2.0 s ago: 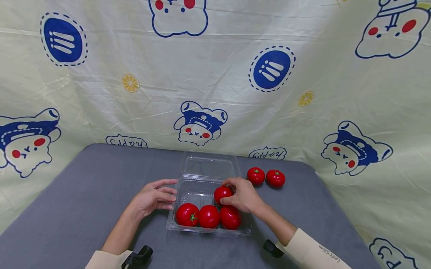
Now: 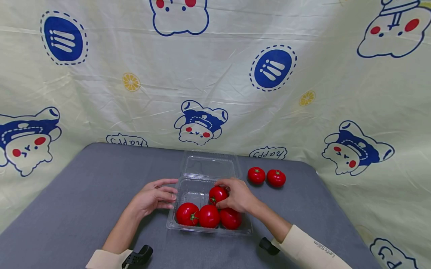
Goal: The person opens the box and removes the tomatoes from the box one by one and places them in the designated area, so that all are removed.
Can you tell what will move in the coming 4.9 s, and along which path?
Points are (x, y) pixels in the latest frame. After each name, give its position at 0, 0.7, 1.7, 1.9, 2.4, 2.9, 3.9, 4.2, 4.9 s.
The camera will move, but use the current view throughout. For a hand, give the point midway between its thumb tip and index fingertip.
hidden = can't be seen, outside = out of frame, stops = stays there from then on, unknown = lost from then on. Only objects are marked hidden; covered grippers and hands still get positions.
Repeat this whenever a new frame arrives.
red tomato: (219, 196) (220, 193) (225, 190) (226, 189) (229, 187) (230, 188) (238, 186) (239, 185) (250, 182)
right hand: (223, 195) (225, 191) (231, 185) (231, 183) (231, 183) (234, 184) (241, 184) (243, 183) (255, 178)

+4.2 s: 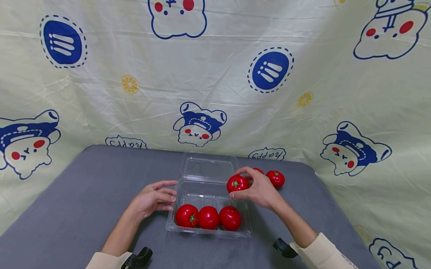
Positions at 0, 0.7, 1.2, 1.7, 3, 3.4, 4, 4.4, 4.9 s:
red tomato: (238, 186) (249, 183) (259, 183) (261, 187) (260, 193) stops
right hand: (241, 184) (254, 179) (264, 178) (267, 183) (266, 188) stops

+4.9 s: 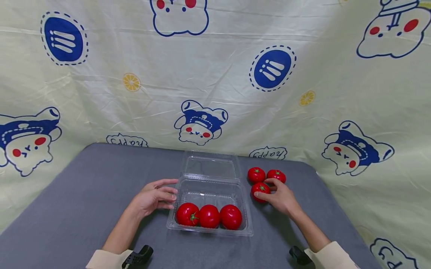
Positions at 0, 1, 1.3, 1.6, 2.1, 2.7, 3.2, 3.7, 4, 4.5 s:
right hand: (268, 187) (248, 178) (236, 181) (224, 185) (204, 193) (195, 202) (193, 207) stops

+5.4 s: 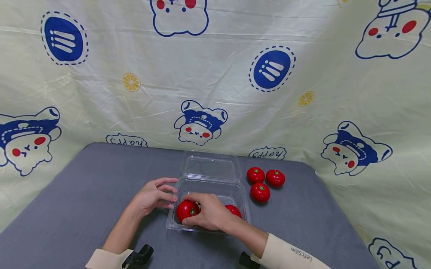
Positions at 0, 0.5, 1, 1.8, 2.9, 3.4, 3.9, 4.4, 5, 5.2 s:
red tomato: (188, 211) (188, 211) (188, 210) (188, 200) (200, 192) (213, 190) (227, 185) (243, 180) (261, 180) (267, 179)
right hand: (191, 209) (192, 209) (192, 209) (193, 198) (203, 190) (216, 188) (231, 182) (248, 177) (265, 176) (271, 174)

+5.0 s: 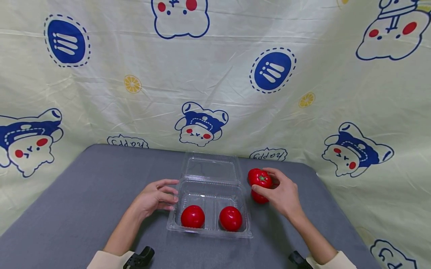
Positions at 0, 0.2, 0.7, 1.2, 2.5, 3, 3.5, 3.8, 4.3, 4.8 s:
red tomato: (262, 181) (268, 180) (281, 181) (284, 187) (282, 196) stops
right hand: (266, 177) (272, 175) (286, 175) (289, 181) (287, 190) (287, 189) (287, 190) (288, 190) (287, 189) (288, 182)

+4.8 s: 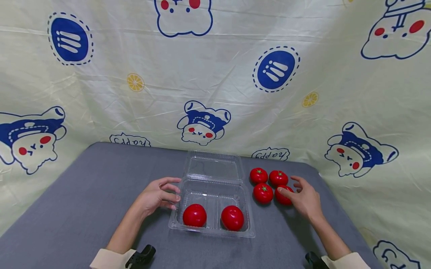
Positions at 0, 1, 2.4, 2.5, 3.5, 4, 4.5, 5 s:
right hand: (291, 182) (265, 177) (212, 198) (208, 201) (198, 210) stops

